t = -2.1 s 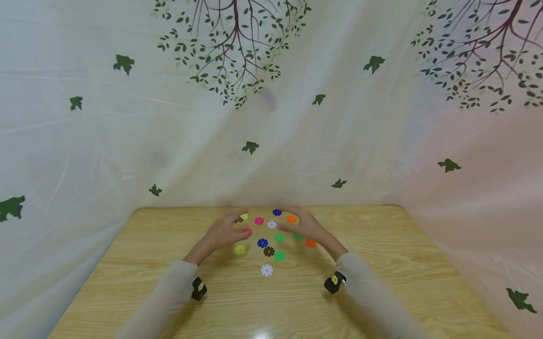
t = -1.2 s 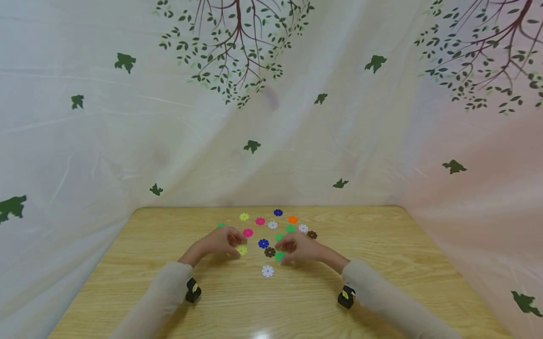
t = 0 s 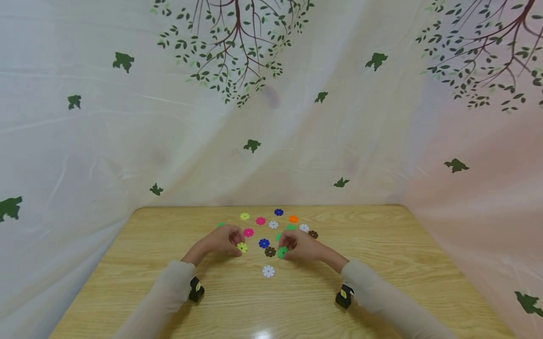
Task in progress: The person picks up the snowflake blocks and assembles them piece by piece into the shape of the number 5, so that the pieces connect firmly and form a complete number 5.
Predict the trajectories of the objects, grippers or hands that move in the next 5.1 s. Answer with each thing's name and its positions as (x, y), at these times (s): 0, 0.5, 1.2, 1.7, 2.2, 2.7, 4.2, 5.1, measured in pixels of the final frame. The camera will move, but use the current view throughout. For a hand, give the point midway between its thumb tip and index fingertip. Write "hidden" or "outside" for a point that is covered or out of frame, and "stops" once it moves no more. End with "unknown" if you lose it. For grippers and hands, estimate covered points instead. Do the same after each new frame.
yellow snowflake block: (243, 248) (248, 244) (258, 224) (263, 219) (264, 220) (267, 221) (265, 222) (258, 221)
green snowflake block: (283, 252) (283, 245) (280, 221) (276, 215) (273, 217) (272, 220) (271, 220) (265, 219)
left hand: (243, 248) (249, 242) (259, 223) (263, 217) (263, 216) (266, 217) (264, 218) (259, 216)
right hand: (283, 253) (283, 244) (281, 222) (278, 214) (275, 217) (274, 219) (270, 220) (268, 267)

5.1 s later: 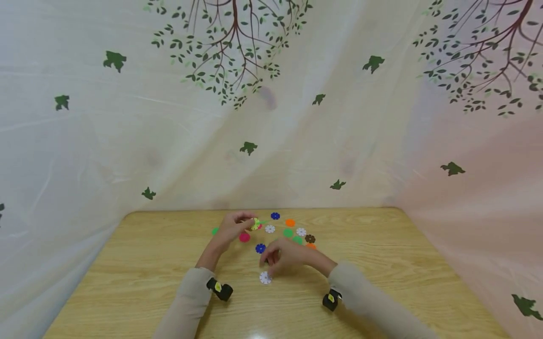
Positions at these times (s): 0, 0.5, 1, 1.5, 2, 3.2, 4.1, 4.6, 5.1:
white snowflake block: (266, 278) (266, 275) (272, 257) (276, 229) (275, 220) (272, 221) (270, 221) (268, 222) (262, 222)
right hand: (265, 271) (266, 275) (272, 257) (276, 226) (277, 218) (273, 218) (271, 219) (269, 220) (266, 226)

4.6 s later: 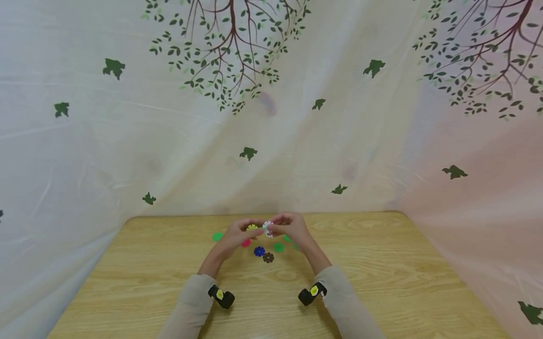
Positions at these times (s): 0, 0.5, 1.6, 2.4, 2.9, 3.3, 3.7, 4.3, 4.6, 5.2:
yellow snowflake block: (252, 228) (246, 227) (241, 225) stops
green snowflake block: (260, 228) hidden (248, 226) (248, 227) (248, 227) (248, 228) (249, 227) hidden hidden hidden
white snowflake block: (268, 227) (263, 227) (256, 225) stops
brown snowflake block: (268, 257) (268, 257) (268, 259) (269, 259) (270, 260) (271, 253) (270, 233) (267, 225) stops
right hand: (269, 225) (266, 231) (268, 257) (270, 260) (271, 258) (270, 250) (271, 232) (269, 225) stops

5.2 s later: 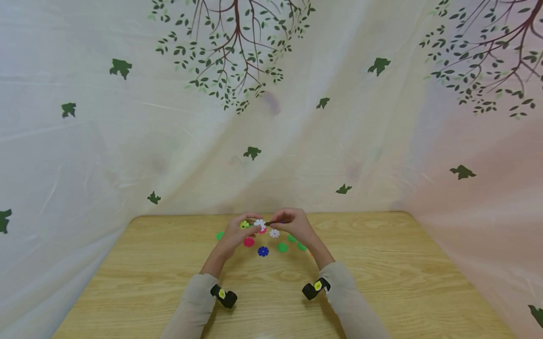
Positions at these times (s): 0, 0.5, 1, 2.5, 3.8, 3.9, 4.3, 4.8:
green snowflake block: (283, 248) (283, 248) (283, 248) (283, 248) (281, 237) (283, 230) (282, 225) (279, 225)
right hand: (271, 224) (271, 224) (273, 225) (282, 238) (281, 235) (282, 229) (284, 222) (280, 225)

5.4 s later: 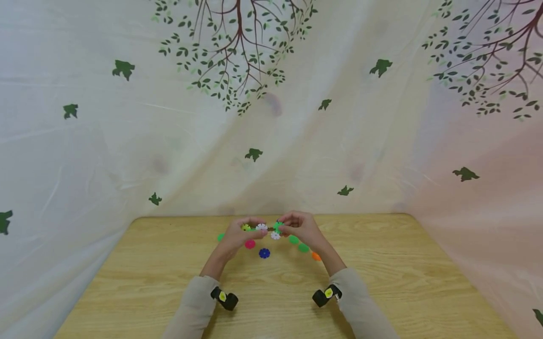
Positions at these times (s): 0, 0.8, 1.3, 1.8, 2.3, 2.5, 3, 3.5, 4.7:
yellow snowflake block: (246, 228) (246, 227) (245, 227) (243, 226) hidden hidden hidden (252, 247) (245, 241)
brown snowflake block: (271, 229) (270, 229) (270, 228) (268, 227) (273, 227) (274, 228) (272, 227) (266, 225) (255, 213)
green snowflake block: (278, 227) (277, 227) (276, 227) (275, 227) (280, 223) (280, 223) (276, 222) (271, 219) (257, 208)
left hand: (267, 227) (267, 228) (266, 228) (261, 225) (267, 230) (274, 230) (274, 223) (269, 219) (256, 209)
right hand: (279, 225) (279, 226) (278, 225) (278, 224) (281, 220) (282, 220) (278, 218) (276, 217) (316, 254)

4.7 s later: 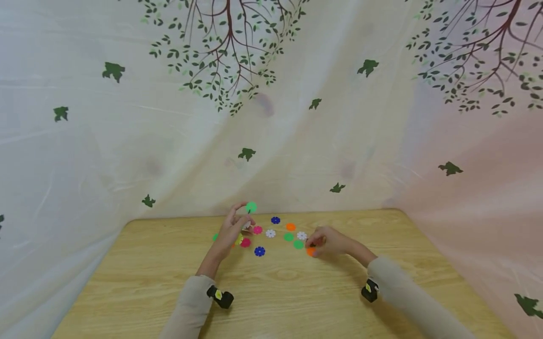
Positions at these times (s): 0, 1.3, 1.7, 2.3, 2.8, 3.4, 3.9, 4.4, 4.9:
orange snowflake block: (311, 250) (290, 243) (271, 233) (252, 231) (249, 234) (248, 235) stops
right hand: (310, 251) (290, 241) (273, 232) (255, 233) (252, 236) (251, 236) (247, 236) stops

